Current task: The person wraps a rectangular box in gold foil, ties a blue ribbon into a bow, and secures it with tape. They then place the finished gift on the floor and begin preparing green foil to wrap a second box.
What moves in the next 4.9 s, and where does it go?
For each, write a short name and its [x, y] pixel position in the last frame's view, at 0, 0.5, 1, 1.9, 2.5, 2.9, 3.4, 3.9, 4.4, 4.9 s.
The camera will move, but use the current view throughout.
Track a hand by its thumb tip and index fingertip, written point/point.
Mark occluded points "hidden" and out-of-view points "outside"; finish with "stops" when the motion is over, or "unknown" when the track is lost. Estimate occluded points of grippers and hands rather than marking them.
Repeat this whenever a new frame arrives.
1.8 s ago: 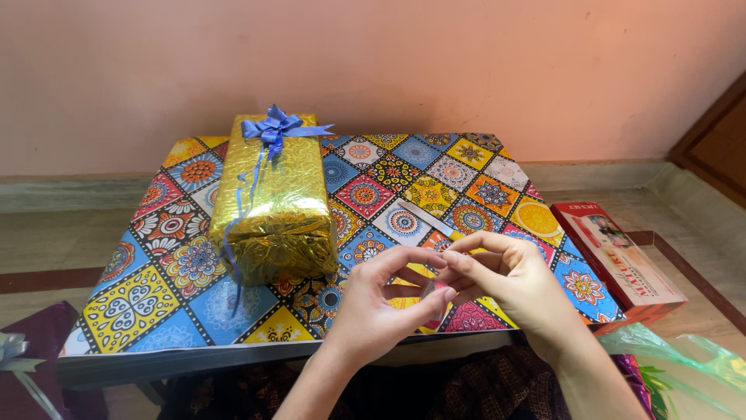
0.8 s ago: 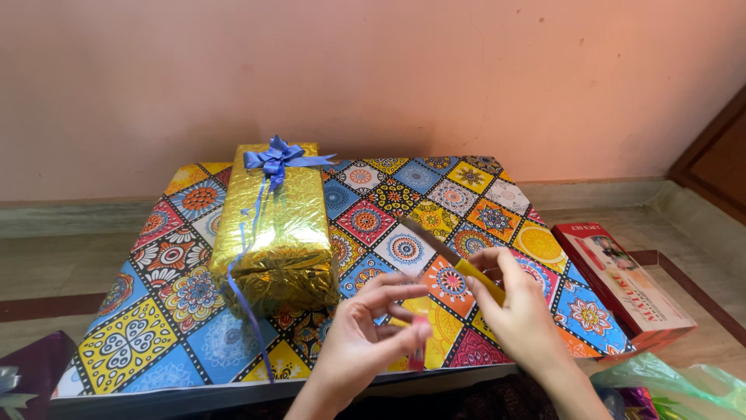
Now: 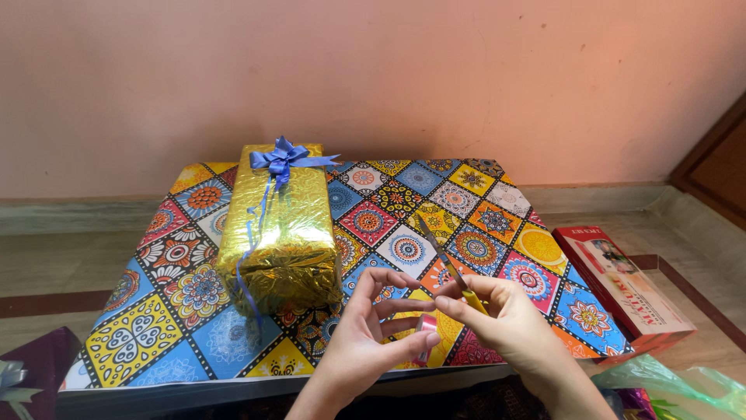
yellow-handled knife: [465, 288] [461, 285] [467, 288] [439, 286] [436, 287] [434, 284] [430, 282] [468, 277] stops
red tape roll: [425, 338] [426, 339] [428, 349] [405, 328] [400, 328] [397, 321] [406, 327] [415, 336] [459, 364] [501, 379]
left hand: [429, 339]/[404, 288] [435, 338]/[418, 293] [438, 347]/[441, 314] [399, 316]/[409, 284] [389, 307]/[402, 280] [386, 301]/[398, 274] [397, 308]/[409, 277] [421, 333]/[400, 262] [472, 367]/[438, 275] [516, 381]/[470, 309]
right hand: [445, 301]/[437, 303] [441, 297]/[436, 300] [450, 303]/[443, 312] [448, 300]/[447, 283] [440, 303]/[438, 283] [442, 302]/[440, 282] [438, 300]/[435, 279] [476, 294]/[471, 283] [467, 333]/[465, 335] [489, 344]/[495, 335]

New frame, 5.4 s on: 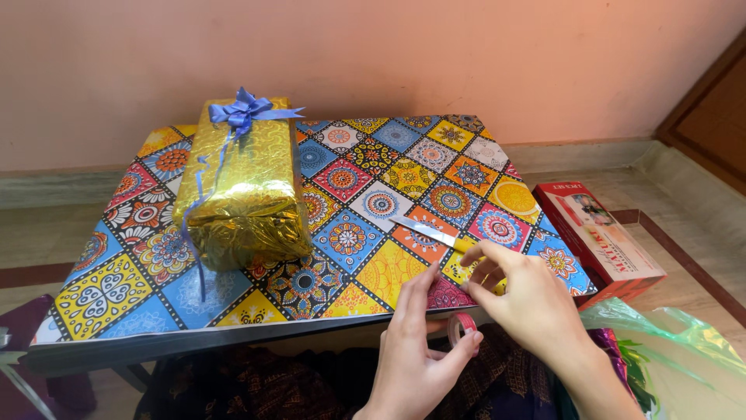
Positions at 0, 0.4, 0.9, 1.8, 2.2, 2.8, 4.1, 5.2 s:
left hand: [479, 335]/[430, 262] [437, 314]/[402, 247] [388, 292]/[351, 224] [240, 200]/[234, 181] [237, 201]/[239, 185] [237, 199]/[237, 179] [237, 201]/[237, 181] [252, 155]/[220, 129]
right hand: [465, 284]/[469, 263] [444, 267]/[432, 258] [427, 248]/[424, 242] [331, 170]/[321, 166] [253, 147]/[218, 148] [249, 155]/[260, 162] [258, 152]/[262, 149] [265, 152]/[292, 123]

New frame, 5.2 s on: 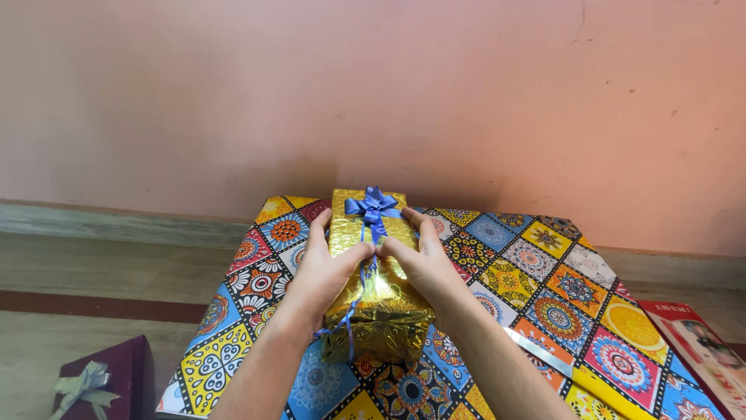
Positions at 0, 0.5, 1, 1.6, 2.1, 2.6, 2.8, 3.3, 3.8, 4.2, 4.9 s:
gold gift box with blue bow: [375, 274] [375, 274] [375, 274] [375, 274] [375, 274] [375, 274] [375, 274] [366, 283] [349, 248] [219, 288] outside
left hand: [370, 245]/[333, 209] [361, 241]/[330, 212] [356, 242]/[333, 211] [358, 291]/[348, 248] [350, 328]/[377, 294] [350, 333]/[379, 305] [351, 378]/[385, 369] [313, 299]/[327, 277] [301, 325]/[289, 260] [154, 411]/[136, 315] outside
right hand: [384, 245]/[403, 212] [383, 240]/[399, 213] [396, 250]/[396, 215] [375, 312]/[380, 291] [391, 370]/[387, 355] outside [461, 395]/[465, 382] [429, 305]/[417, 284] [403, 332]/[404, 270] [292, 391]/[310, 296] outside/[88, 402]

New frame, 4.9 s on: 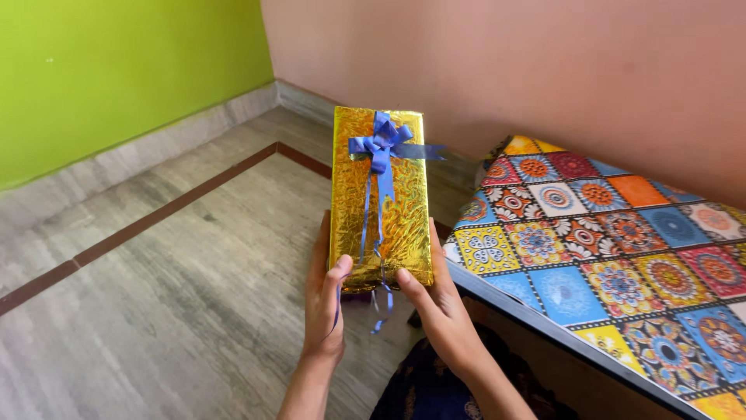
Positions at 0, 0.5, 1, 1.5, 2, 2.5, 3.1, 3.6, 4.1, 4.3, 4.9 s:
gold gift box with blue bow: [380, 201] [394, 209] [384, 229] [355, 246] [348, 257] [348, 257] [348, 257] [348, 257] [348, 257] hidden hidden
purple gift box with silver bow: [356, 296] [356, 296] [333, 240] [304, 245] [306, 256] [306, 256] [306, 256] hidden hidden hidden hidden
left hand: [341, 258]/[331, 216] [351, 246]/[348, 224] [325, 264]/[311, 256] [292, 270]/[282, 261] [308, 260]/[287, 241] [455, 245]/[427, 190] outside/[745, 221] outside outside outside outside
right hand: [402, 274]/[428, 221] [402, 250]/[428, 231] [387, 250]/[406, 242] [362, 265]/[376, 255] [347, 277]/[357, 243] [520, 267]/[543, 218] outside outside outside outside outside

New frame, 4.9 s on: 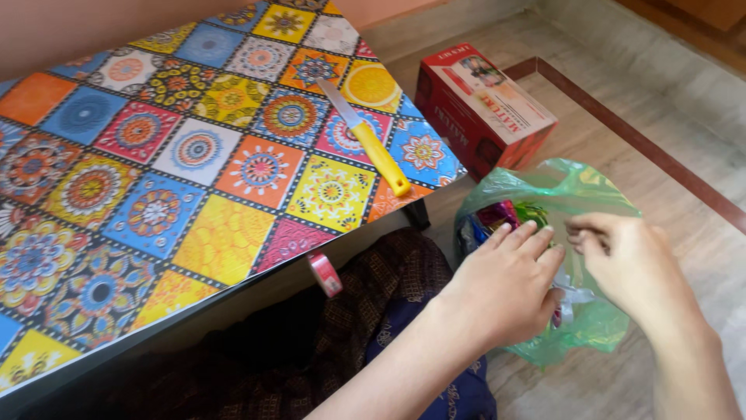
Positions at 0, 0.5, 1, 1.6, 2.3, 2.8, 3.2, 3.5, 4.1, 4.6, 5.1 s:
green foil sheet: [530, 215] [530, 215] [530, 215] [549, 239] [565, 264] [557, 250] [608, 231] [620, 196] [623, 148] [492, 163] [244, 178]
left hand: [552, 292]/[554, 244] [549, 270]/[538, 253] [536, 267]/[521, 266] [537, 245]/[544, 206] [519, 244]/[513, 194] [509, 222]/[506, 215] [501, 235]/[506, 223] [522, 253]/[532, 229] [540, 290]/[520, 215] [408, 153]/[369, 104] [116, 195]/[73, 153]
right hand: [589, 236]/[578, 224] [547, 257]/[556, 245] [562, 252]/[560, 251] [541, 263]/[546, 240] [584, 275]/[571, 258] [552, 267]/[556, 253] [658, 232]/[659, 208] [669, 201]/[673, 178] [715, 149]/[689, 129] [555, 73]/[517, 55] [158, 175]/[164, 63]

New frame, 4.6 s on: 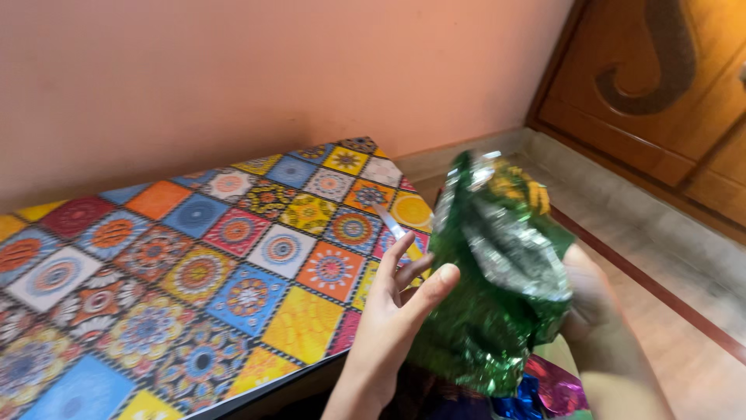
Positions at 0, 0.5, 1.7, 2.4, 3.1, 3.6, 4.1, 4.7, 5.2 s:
yellow-handled knife: [394, 228] [394, 228] [403, 242] [406, 258] stops
green foil sheet: [495, 274] [309, 271] [294, 299] [224, 268] [224, 268] [224, 268] [224, 268] [337, 242] [290, 261]
red Matuki cardboard box: [491, 231] [491, 231] [491, 231] [491, 231] [491, 231] [495, 231] [497, 212] [429, 121] [259, 157]
left hand: [447, 269]/[414, 233] [251, 282]/[224, 252] [252, 274]/[239, 262] [338, 220]/[317, 199] [452, 173]/[440, 161] [471, 199]/[461, 186] [466, 177]/[456, 162] [356, 164]/[345, 142] [260, 256]/[243, 226]
right hand: [531, 223]/[507, 208] [301, 273]/[310, 209] [394, 261]/[407, 241] [488, 233]/[501, 217] [509, 260]/[556, 226] [500, 272]/[548, 236] [509, 242]/[541, 213] [473, 175]/[507, 117] [335, 200]/[355, 121]

